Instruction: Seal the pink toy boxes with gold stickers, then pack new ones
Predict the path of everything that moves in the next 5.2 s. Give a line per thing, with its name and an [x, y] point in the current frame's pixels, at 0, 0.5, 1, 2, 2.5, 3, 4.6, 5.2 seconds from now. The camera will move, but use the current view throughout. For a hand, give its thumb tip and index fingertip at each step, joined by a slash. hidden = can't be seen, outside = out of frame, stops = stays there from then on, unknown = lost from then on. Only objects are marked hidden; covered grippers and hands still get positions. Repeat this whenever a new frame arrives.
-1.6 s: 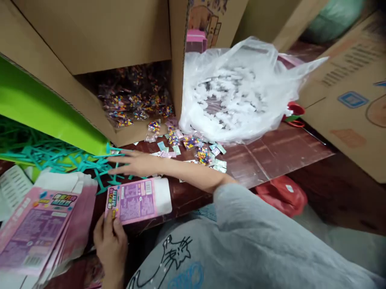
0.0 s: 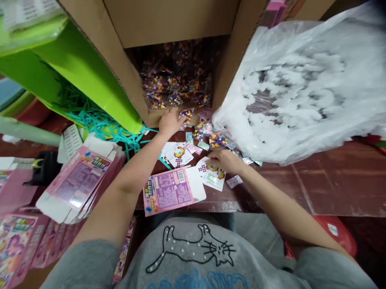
pink toy box: [172, 189] [172, 189] [172, 189] [172, 189] [177, 184] [184, 187] [183, 184] [190, 177]
packet of colorful beads: [187, 117] [189, 108] [195, 117] [210, 140] [204, 154] [199, 168] hidden hidden
white plastic pegboard: hidden hidden hidden [227, 144] [215, 152] [204, 158] hidden hidden
white pattern card: [211, 173] [216, 166] [216, 177] stops
left hand: [183, 120]/[178, 112] [190, 101]/[185, 104] unknown
right hand: [207, 160]/[208, 162] [218, 156]/[217, 147] [261, 132]/[262, 122] [221, 151]/[215, 131] unknown

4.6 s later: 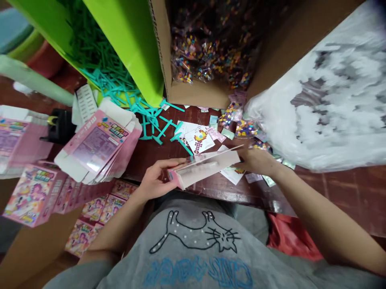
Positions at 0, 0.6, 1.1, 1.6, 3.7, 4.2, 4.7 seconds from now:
pink toy box: [204, 169] [210, 162] [218, 161] [213, 187] [328, 187] [324, 191] [324, 191]
pink toy box: [96, 143] [96, 143] [96, 143] [96, 143] [96, 143] [96, 143] [198, 165]
teal plastic stick: hidden [227, 157] [203, 162] hidden hidden hidden hidden
left hand: [177, 184]/[169, 166] [208, 179]/[199, 161] [207, 183]/[196, 156] [202, 169]/[198, 161] unknown
right hand: [231, 161]/[228, 158] [244, 161]/[239, 163] unknown

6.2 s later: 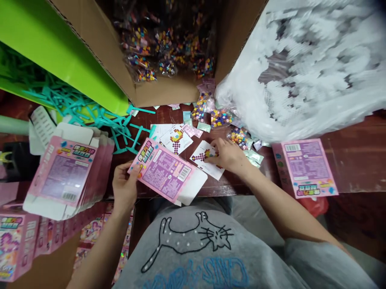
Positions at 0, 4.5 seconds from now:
pink toy box: [166, 172] [158, 176]
white pattern card: [207, 158] [274, 76]
left hand: [138, 165]/[132, 166] [160, 171]/[160, 153]
right hand: [206, 159]/[210, 148] [268, 73]/[275, 70]

